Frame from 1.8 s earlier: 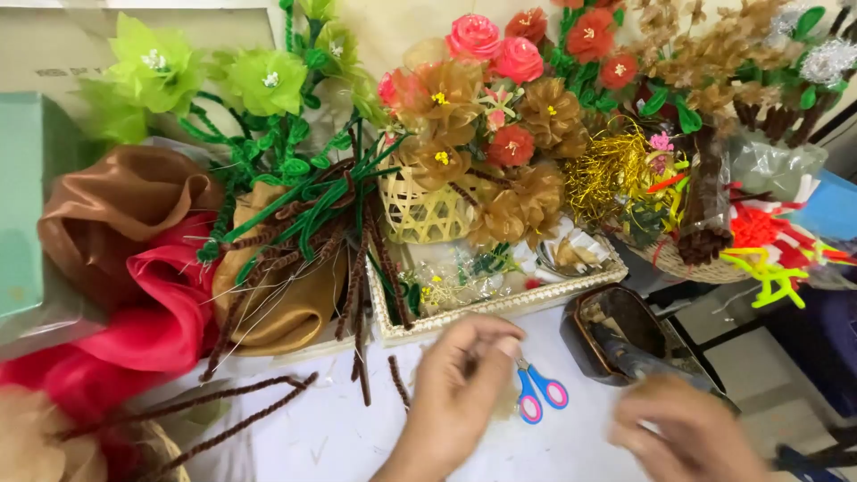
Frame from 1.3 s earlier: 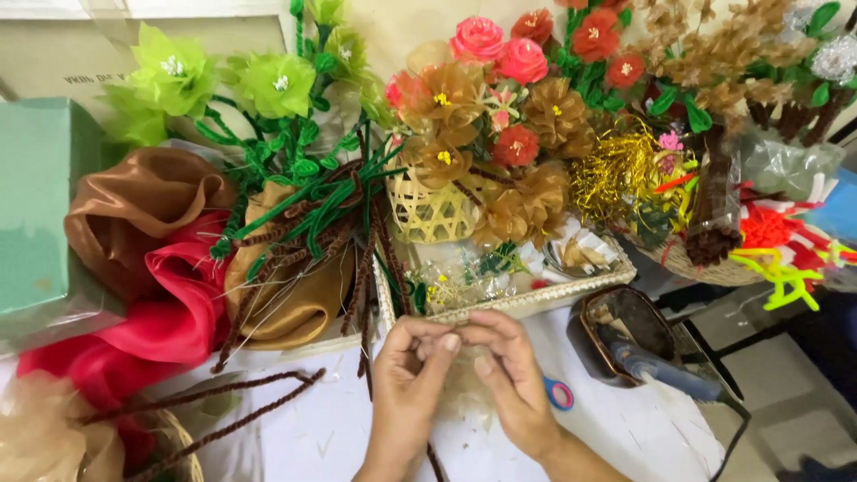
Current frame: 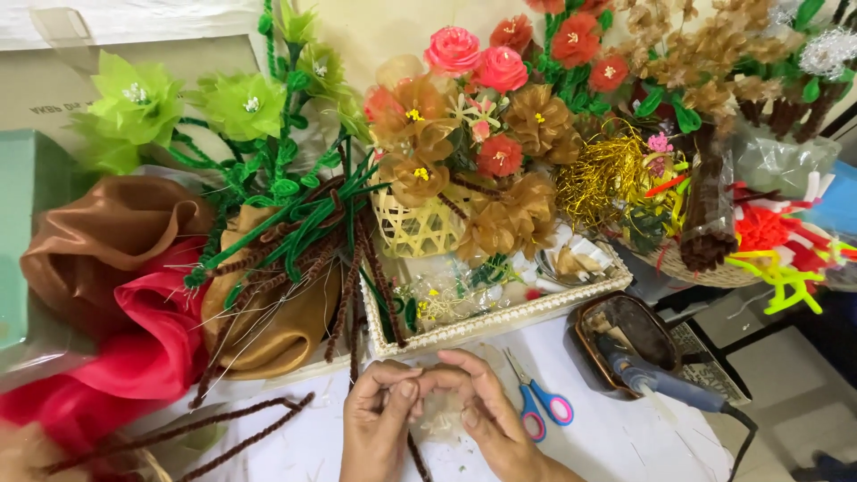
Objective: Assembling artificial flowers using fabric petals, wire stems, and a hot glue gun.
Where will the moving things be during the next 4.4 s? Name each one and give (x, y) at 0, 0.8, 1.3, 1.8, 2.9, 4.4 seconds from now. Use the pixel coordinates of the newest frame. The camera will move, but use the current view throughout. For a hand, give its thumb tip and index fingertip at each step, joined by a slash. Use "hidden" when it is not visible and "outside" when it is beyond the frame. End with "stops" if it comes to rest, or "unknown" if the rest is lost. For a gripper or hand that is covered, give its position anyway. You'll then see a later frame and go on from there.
brown fabric flower with yellow center: (490, 230) (490, 230) (490, 230) (490, 230) (448, 223) (448, 225)
left hand: (412, 385)/(417, 378) (412, 391)/(422, 383) (405, 373)/(416, 380) (440, 389)/(448, 416) (427, 374)/(430, 384) (423, 371)/(427, 379)
right hand: (465, 410)/(443, 356) (479, 415)/(447, 361) (450, 409)/(435, 376) (499, 340)/(489, 361) (455, 285)/(481, 227) (463, 265)/(503, 218)

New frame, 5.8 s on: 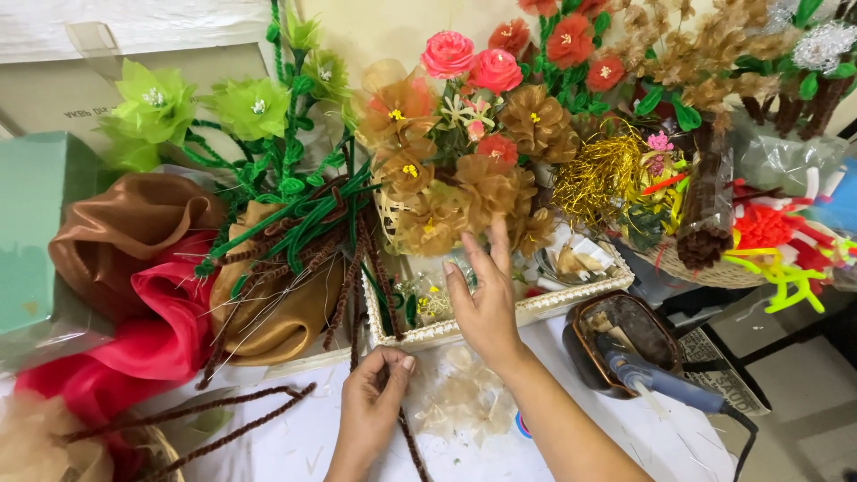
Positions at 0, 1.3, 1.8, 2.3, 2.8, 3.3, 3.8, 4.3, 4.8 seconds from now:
brown fabric flower: (493, 191) (503, 193) (510, 193) (519, 204) (516, 206) (502, 212) (501, 214) stops
right hand: (450, 268)/(463, 230) (462, 257)/(470, 224) (513, 241)/(521, 214) (541, 191)/(559, 152) (539, 202)/(565, 153) (497, 215)/(533, 162) (510, 236)/(537, 161) (546, 215)/(548, 183) (535, 265)/(527, 259)

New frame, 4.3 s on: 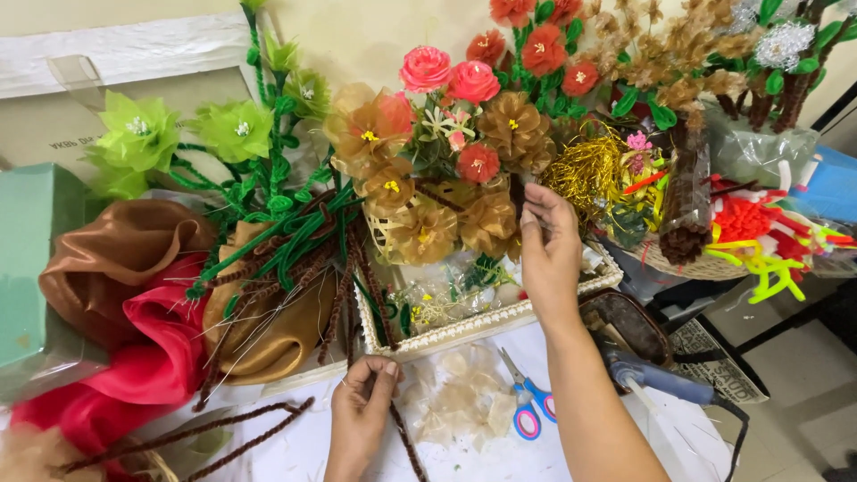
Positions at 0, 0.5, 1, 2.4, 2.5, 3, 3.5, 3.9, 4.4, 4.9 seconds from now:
blue hot glue gun: (645, 378) (645, 378) (645, 378) (645, 378) (645, 378) (645, 378) (645, 378) (645, 378) (642, 369) (658, 343)
small yellow stamen cluster: hidden hidden hidden (465, 336) (472, 339) (486, 358) (480, 359) hidden hidden hidden
left hand: (390, 367)/(399, 376) (392, 369)/(401, 366) (393, 368)/(403, 368) (454, 355)/(466, 345) (463, 357)/(470, 347) (485, 364)/(483, 360) (479, 366)/(472, 361) (487, 343)/(519, 298) (464, 280)/(486, 236) (437, 283)/(461, 242)
right hand: (529, 219)/(530, 187) (522, 269)/(513, 263) (442, 294)/(418, 296) (473, 342)/(473, 337) (479, 345)/(478, 343) (507, 379)/(521, 359) (662, 413)/(678, 414) (671, 409)/(674, 335) (646, 388)/(640, 364) (646, 380)/(640, 358)

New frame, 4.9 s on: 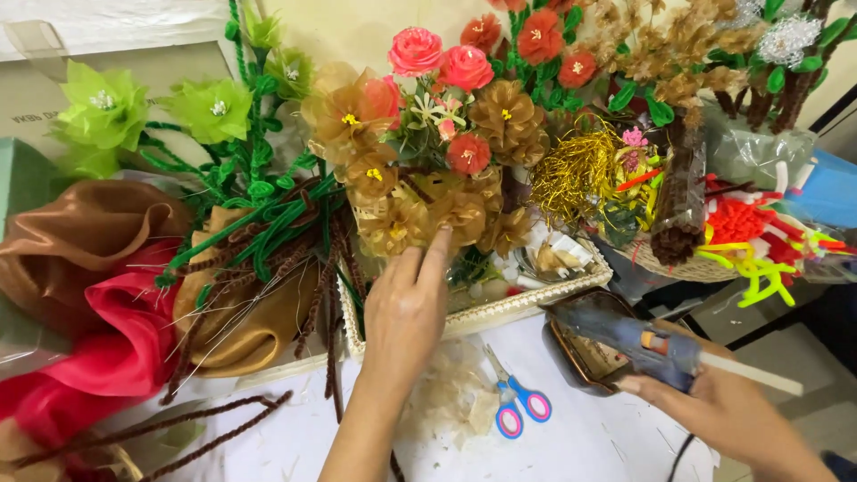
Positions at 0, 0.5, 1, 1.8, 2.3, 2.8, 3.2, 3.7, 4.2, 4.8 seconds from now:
blue hot glue gun: (640, 343) (540, 293) (506, 274) (502, 267) (504, 268) (510, 266) (510, 261) stops
left hand: (417, 274)/(442, 233) (420, 268)/(438, 228) (422, 270)/(433, 225) (423, 275)/(433, 227) (423, 271)/(432, 225) (424, 272)/(433, 222) (426, 273)/(434, 224) (426, 272)/(433, 222) stops
right hand: (627, 380)/(623, 357) (532, 319)/(553, 297) (506, 293)/(522, 275) (505, 288)/(531, 277) (504, 286)/(532, 275) (515, 282)/(536, 273) stops

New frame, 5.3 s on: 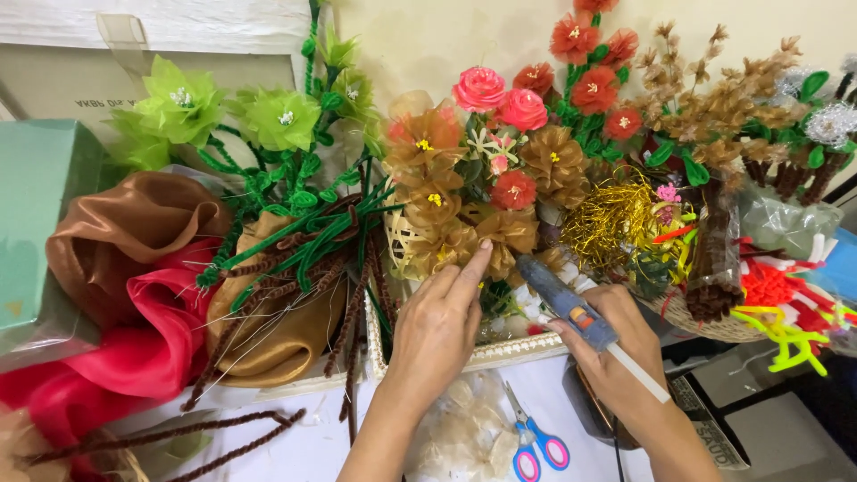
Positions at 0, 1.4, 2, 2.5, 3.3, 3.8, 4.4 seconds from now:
blue hot glue gun: (566, 303) (646, 413) stops
small yellow stamen cluster: (481, 285) (490, 292) (521, 315) (540, 314) (530, 255) (518, 241) (512, 240)
left hand: (470, 298)/(484, 244) (481, 297)/(493, 249) (514, 324)/(515, 281) (526, 315)/(536, 306) (499, 291)/(503, 256) (496, 290)/(498, 247) (499, 294)/(502, 248)
right hand: (556, 325)/(576, 313) (647, 433)/(638, 396) (570, 347)/(562, 331) (549, 324)/(548, 315) (540, 261)/(536, 254) (527, 243)/(524, 237) (525, 241)/(519, 235)

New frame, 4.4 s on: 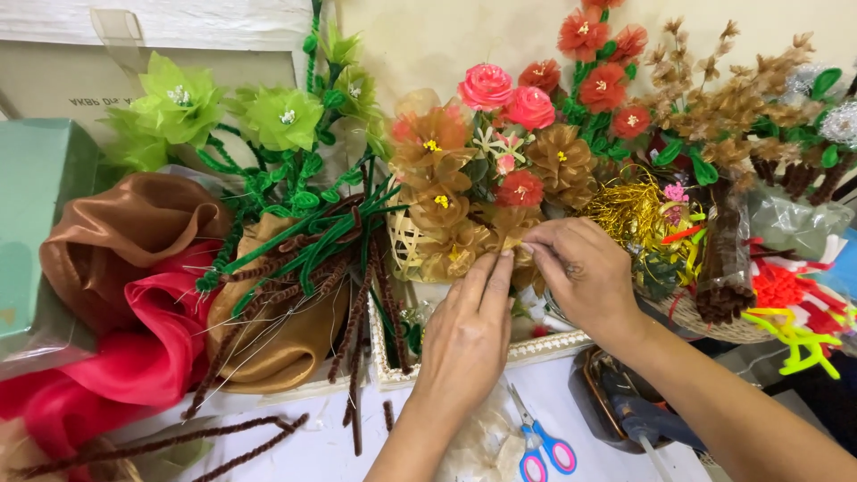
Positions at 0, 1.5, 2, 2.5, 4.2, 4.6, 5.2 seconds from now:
brown fabric flower: (513, 233) (515, 233) (512, 231) (513, 233) (520, 240) (527, 248) (527, 248)
left hand: (504, 299)/(507, 252) (503, 300)/(502, 250) (503, 299)/(499, 250) (502, 299)/(499, 251) (507, 302)/(504, 254) (502, 308)/(506, 263) (498, 379)/(513, 341)
right hand: (530, 245)/(525, 239) (521, 247)/(521, 243) (523, 247)/(525, 242) (528, 245)/(528, 243) (620, 259)/(614, 258) (817, 442)/(791, 437) (528, 448)/(517, 428)

